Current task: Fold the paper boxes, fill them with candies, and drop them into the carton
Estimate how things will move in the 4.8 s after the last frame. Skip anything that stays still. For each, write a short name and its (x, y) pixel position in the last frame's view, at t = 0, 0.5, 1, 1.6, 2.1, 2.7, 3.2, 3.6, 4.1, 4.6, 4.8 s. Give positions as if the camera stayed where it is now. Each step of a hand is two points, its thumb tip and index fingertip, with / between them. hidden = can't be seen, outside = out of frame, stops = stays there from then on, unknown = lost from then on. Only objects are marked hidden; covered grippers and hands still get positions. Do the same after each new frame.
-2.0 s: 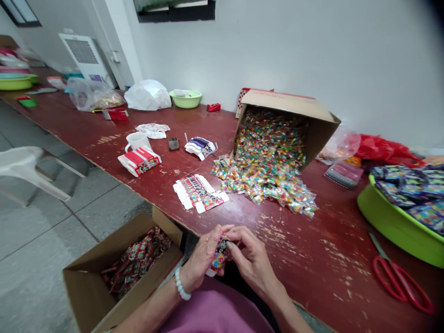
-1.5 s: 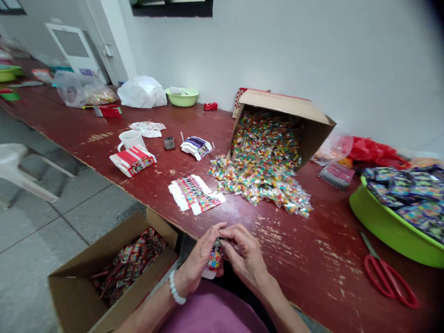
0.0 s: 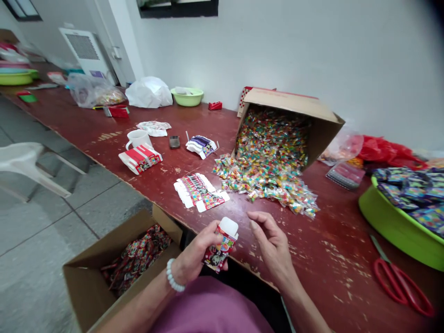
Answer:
colorful printed paper candy box: (219, 248) (216, 251) (212, 252) (215, 254) (212, 253) (200, 245) hidden hidden hidden hidden hidden
colorful printed paper candy box: (213, 200) (213, 200) (213, 200) (213, 200) (213, 200) (213, 200) (210, 201) (214, 203) (213, 221) (215, 234) (218, 240)
left hand: (225, 236)/(231, 234) (221, 228)/(226, 223) (217, 223)/(226, 224) (218, 221)/(235, 227) (221, 227)/(232, 226) (199, 219)/(212, 217) (145, 239)/(139, 229) (192, 214)/(194, 202) (216, 221)/(217, 219) (222, 253)/(226, 246) (228, 258)/(232, 249)
right hand: (251, 224)/(246, 217) (229, 238)/(227, 246) (228, 238)/(220, 240) (223, 237)/(223, 242) (225, 241)/(219, 244) (199, 260)/(199, 225) (215, 201)/(221, 196) (216, 206)/(223, 198) (224, 211)/(224, 214) (224, 235)/(225, 233) (228, 243)/(227, 227)

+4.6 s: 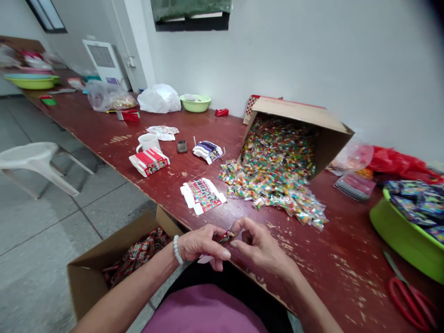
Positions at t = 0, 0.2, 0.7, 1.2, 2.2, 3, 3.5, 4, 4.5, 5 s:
colorful printed paper candy box: (223, 240) (227, 246) (226, 237) (234, 232) (231, 255) (228, 248) (228, 251) (231, 253) (229, 244) (229, 250)
left hand: (230, 260)/(234, 254) (236, 266)/(239, 257) (240, 253)/(240, 241) (241, 236)/(236, 221) (235, 232)/(229, 221) (230, 223)/(239, 221) (230, 225)/(240, 224) (234, 229)/(241, 227) (228, 219)/(237, 220) (227, 226)/(234, 222)
right hand: (232, 242)/(233, 240) (236, 251)/(235, 234) (244, 243)/(246, 208) (243, 228)/(237, 230) (242, 233)/(241, 237) (237, 230)/(236, 234) (238, 225)/(236, 231) (239, 232)/(234, 236) (242, 233)/(244, 228) (240, 235)/(242, 222)

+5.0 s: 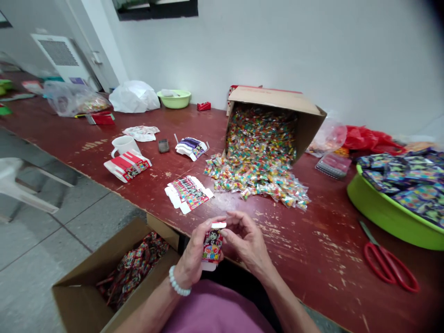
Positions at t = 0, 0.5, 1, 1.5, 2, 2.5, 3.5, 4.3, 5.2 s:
colorful printed paper candy box: (212, 246) (213, 247) (213, 249) (213, 249) (214, 253) (213, 255) (205, 230) (216, 243) (213, 244)
small clear candy packet: hidden hidden hidden hidden hidden hidden (246, 189) (229, 228) hidden
left hand: (210, 222)/(220, 217) (212, 220)/(226, 224) (214, 223)/(224, 237) (213, 222)/(228, 233) (216, 225)/(229, 225) (215, 228)/(224, 224) (212, 223)/(207, 208) (218, 256)/(223, 239) (213, 220)/(226, 223)
right hand: (223, 229)/(225, 216) (224, 226)/(218, 229) (222, 226)/(217, 227) (222, 227)/(216, 228) (221, 232)/(217, 235) (218, 243)/(214, 237) (245, 195)/(242, 192) (230, 222)/(234, 218) (228, 235)/(230, 224)

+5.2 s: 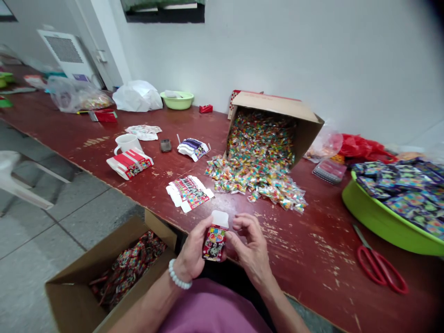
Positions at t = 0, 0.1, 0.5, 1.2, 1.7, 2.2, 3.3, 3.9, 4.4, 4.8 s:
colorful printed paper candy box: (194, 192) (194, 192) (194, 192) (194, 192) (194, 192) (194, 192) (196, 198) (207, 251) (207, 247) (212, 232)
left hand: (215, 218)/(228, 221) (215, 219)/(224, 219) (217, 217)/(226, 214) (212, 213)/(230, 218) (216, 218)/(229, 218) (207, 215)/(214, 216) (168, 207)/(169, 199) (213, 256)/(223, 265) (222, 242)/(227, 240) (226, 243)/(223, 248)
right hand: (229, 233)/(231, 222) (228, 234)/(225, 230) (223, 227)/(223, 219) (219, 227)/(218, 230) (218, 228)/(214, 232) (208, 254)/(203, 222) (214, 200)/(215, 201) (220, 220)/(217, 218) (217, 228)/(210, 228) (222, 220)/(215, 222)

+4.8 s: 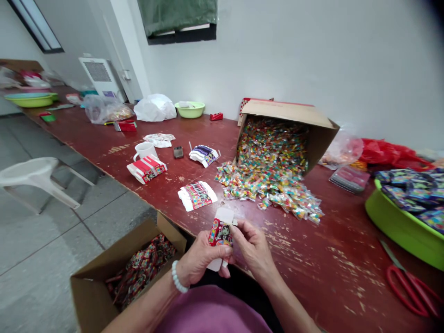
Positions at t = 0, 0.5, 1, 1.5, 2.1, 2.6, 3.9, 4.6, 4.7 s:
colorful printed paper candy box: (221, 238) (229, 240) (230, 255) (226, 253) (224, 254) (224, 254) (232, 252) (225, 252) (224, 254)
left hand: (235, 250)/(231, 255) (231, 239)/(226, 218) (233, 238)/(232, 232) (227, 224)/(239, 228) (226, 227)/(239, 228) (228, 226)/(235, 223) (235, 263)/(238, 242) (228, 227)/(235, 241) (227, 229)/(236, 242)
right hand: (231, 226)/(224, 227) (236, 228)/(235, 222) (238, 233)/(238, 226) (237, 234)/(234, 240) (230, 233)/(232, 237) (232, 236)/(226, 236) (244, 231)/(246, 222) (237, 242)/(234, 244) (235, 240)/(235, 242)

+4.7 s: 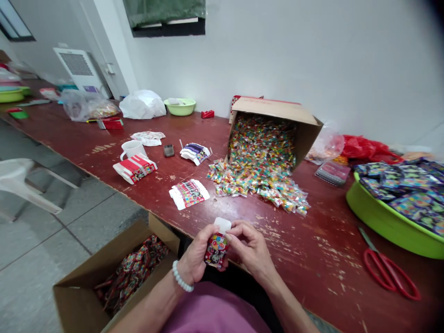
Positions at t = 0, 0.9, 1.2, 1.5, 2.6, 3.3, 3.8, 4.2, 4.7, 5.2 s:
colorful printed paper candy box: (190, 193) (190, 193) (190, 193) (190, 193) (191, 192) (195, 242) (202, 238) (215, 232) (217, 244) (210, 243)
left hand: (219, 225)/(228, 237) (216, 218)/(236, 237) (220, 224)/(233, 235) (215, 221)/(221, 227) (150, 234)/(150, 226) (201, 249)/(218, 251) (214, 234)/(220, 243) (217, 235)/(208, 211) (216, 230)/(218, 233) (210, 221)/(223, 234)
right hand: (227, 235)/(227, 237) (222, 230)/(219, 234) (223, 235)/(218, 239) (209, 266)/(214, 225) (200, 199)/(207, 194) (210, 215)/(210, 217) (213, 230)/(204, 228) (223, 220)/(223, 213) (224, 223)/(227, 227) (222, 227)/(218, 230)

